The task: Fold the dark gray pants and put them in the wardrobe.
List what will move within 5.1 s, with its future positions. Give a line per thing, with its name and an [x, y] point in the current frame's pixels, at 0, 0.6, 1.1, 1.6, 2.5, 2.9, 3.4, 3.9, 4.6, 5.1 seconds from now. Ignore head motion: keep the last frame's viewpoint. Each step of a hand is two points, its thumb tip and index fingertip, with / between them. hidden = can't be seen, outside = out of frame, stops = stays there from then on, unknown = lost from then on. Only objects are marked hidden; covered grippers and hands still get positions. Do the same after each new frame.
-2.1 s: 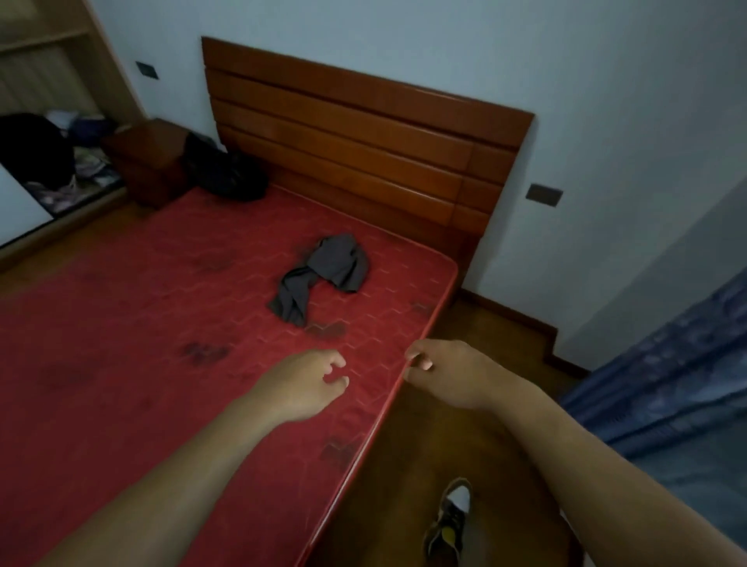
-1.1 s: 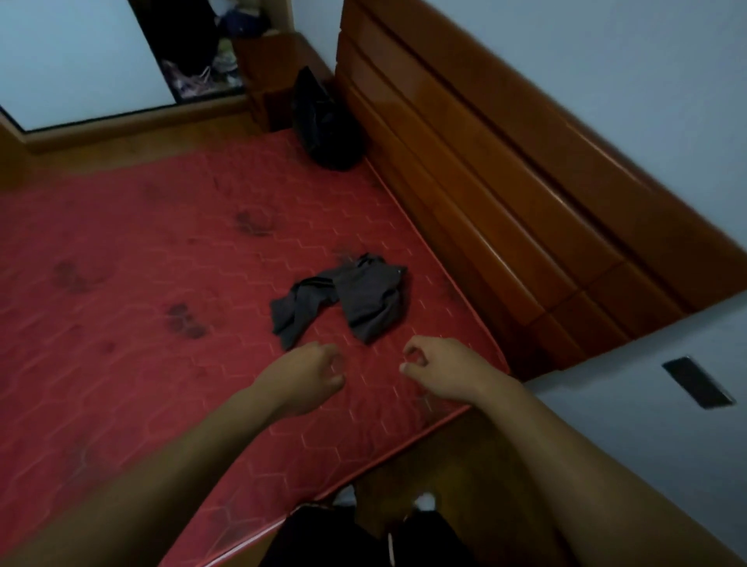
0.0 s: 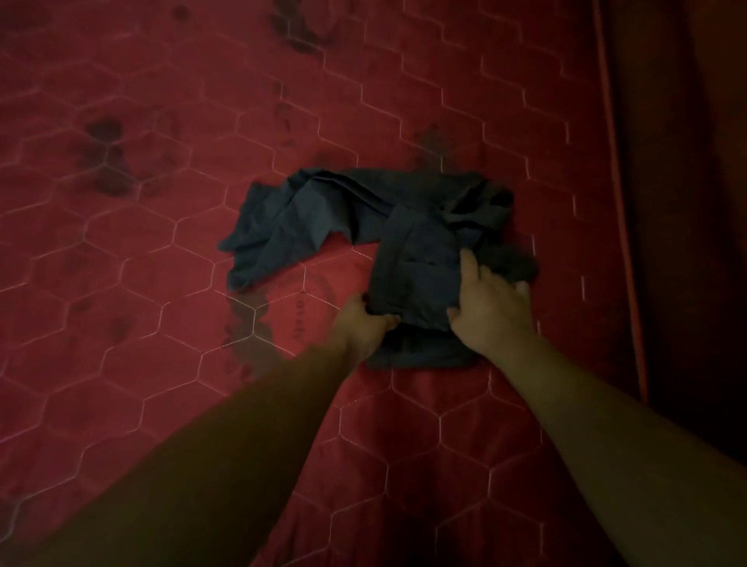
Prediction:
dark gray pants: [403, 246] [368, 339] hidden hidden hidden hidden hidden hidden hidden hidden
left hand: [402, 319]/[384, 301] [309, 326]/[338, 312] unknown
right hand: [448, 307]/[467, 246] [407, 315]/[474, 133] unknown

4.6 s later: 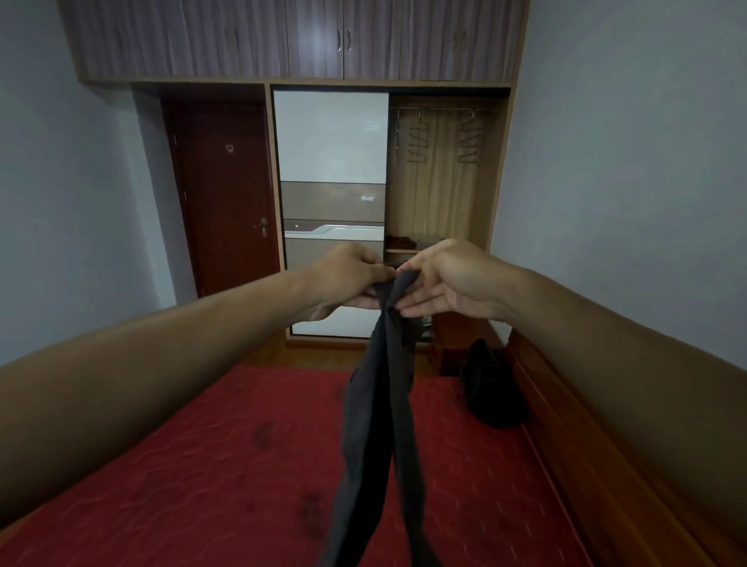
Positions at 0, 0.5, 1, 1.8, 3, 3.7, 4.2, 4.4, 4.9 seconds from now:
dark gray pants: [379, 427] [408, 419] [388, 407] [357, 354] [299, 382] [349, 385] [369, 391] [409, 397] [439, 415]
left hand: [396, 271]/[391, 284] [382, 295]/[377, 285] [378, 278]/[399, 215] [352, 210]/[355, 191] [303, 236]/[309, 218] [366, 253]/[365, 232] [381, 264]/[380, 249] [313, 305]/[324, 293] [401, 303]/[415, 277]
right hand: [427, 290]/[396, 285] [439, 315]/[453, 306] [424, 272]/[426, 230] [454, 373]/[456, 370] [393, 371]/[382, 368] [371, 321]/[373, 282] [392, 268]/[386, 245] [427, 276]/[426, 253] [562, 284]/[541, 275]

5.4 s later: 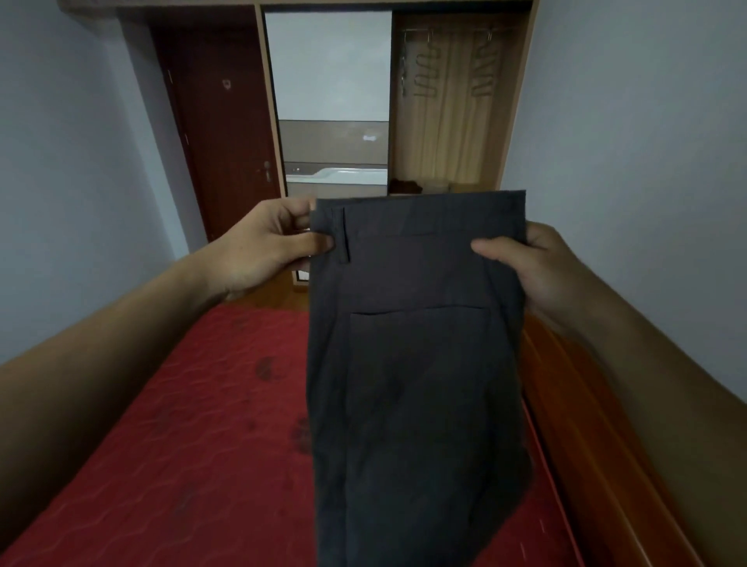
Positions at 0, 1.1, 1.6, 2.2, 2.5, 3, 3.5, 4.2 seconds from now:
dark gray pants: [418, 386] [381, 493] [387, 537] [387, 537] [387, 537] [387, 537] [375, 536] [375, 545]
left hand: [331, 246]/[351, 231] [357, 351]/[358, 337] [362, 469]/[358, 452] [376, 469]/[374, 453] [367, 499]/[365, 480] outside outside outside
right hand: [471, 242]/[457, 233] [404, 355]/[409, 344] [390, 473]/[395, 459] [382, 469]/[387, 451] [380, 502]/[388, 483] outside outside outside

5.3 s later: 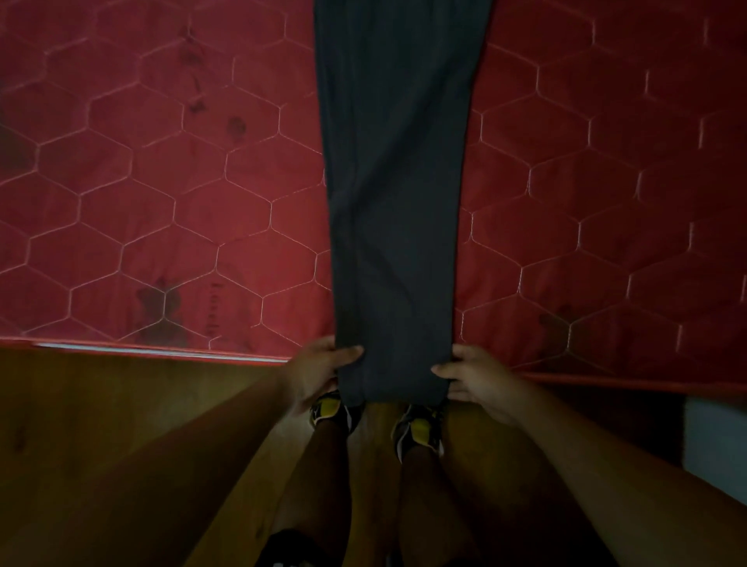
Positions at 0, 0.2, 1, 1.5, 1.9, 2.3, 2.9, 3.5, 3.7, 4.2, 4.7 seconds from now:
dark gray pants: [399, 175] [400, 188] [395, 5] outside [398, 56] [401, 43] [399, 1] [401, 76] [399, 80] [397, 66] [402, 51]
left hand: [365, 351]/[369, 341] [372, 394]/[362, 346] [337, 158]/[327, 152] [346, 156]/[340, 137] [346, 204]/[355, 200] [339, 103]/[345, 103] outside/[353, 31] [345, 211]/[355, 207] [344, 214]/[349, 213] [335, 50]/[342, 42] [341, 14]/[336, 8]
right hand: [430, 371]/[426, 353] [438, 393]/[434, 361] [439, 169]/[454, 162] [424, 136]/[428, 138] [423, 228]/[417, 216] [410, 101]/[409, 104] outside/[423, 12] [427, 212]/[420, 214] [430, 206]/[421, 203] [413, 55]/[401, 47] outside

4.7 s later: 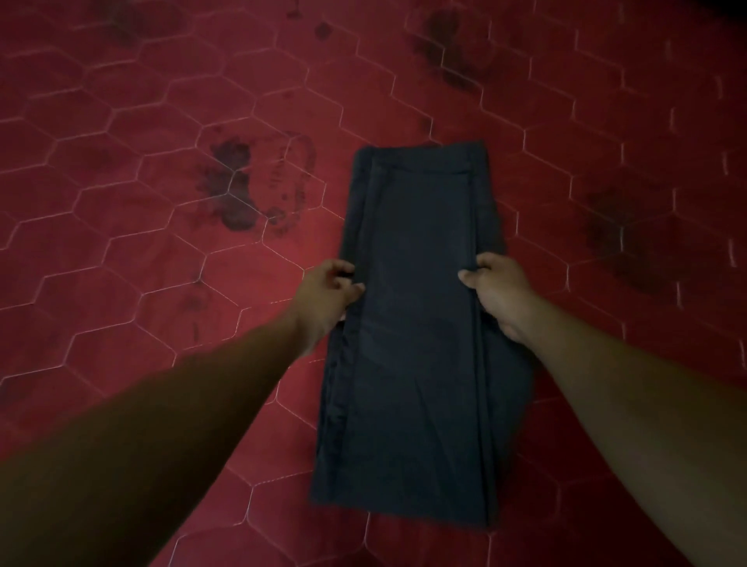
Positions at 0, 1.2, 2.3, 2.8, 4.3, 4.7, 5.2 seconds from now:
dark gray pants: [420, 333] [422, 324] [420, 344] [422, 336] [417, 396] [421, 412] [429, 377]
left hand: [360, 287]/[356, 275] [377, 422]/[377, 372] [324, 499]/[349, 455] [334, 488]/[340, 463] [360, 475]/[325, 414] [356, 347]/[347, 331] [354, 275]/[352, 273]
right hand: [458, 272]/[452, 268] [420, 437]/[421, 382] [493, 541]/[457, 481] [472, 533]/[474, 487] [479, 485]/[497, 443] [484, 373]/[491, 362] [500, 292]/[500, 296]

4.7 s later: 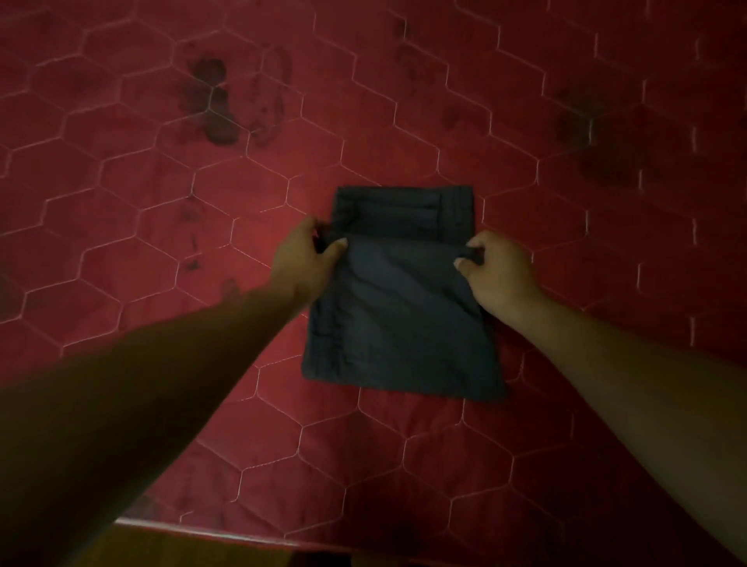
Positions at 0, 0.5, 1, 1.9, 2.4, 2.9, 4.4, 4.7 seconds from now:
dark gray pants: [403, 298] [409, 267] [407, 271] [407, 271] [410, 354] [416, 212] [405, 344] [405, 344]
left hand: [341, 240]/[332, 229] [335, 175]/[333, 174] [388, 253]/[376, 204] [377, 224]/[373, 175] [370, 299]/[367, 273] [347, 167]/[355, 136] [376, 382]/[375, 333] [374, 385]/[373, 337]
right hand: [458, 258]/[464, 250] [471, 183]/[471, 188] [407, 243]/[431, 192] [413, 219]/[425, 172] [420, 303]/[431, 264] [464, 174]/[480, 146] [405, 382]/[412, 326] [410, 385]/[416, 335]

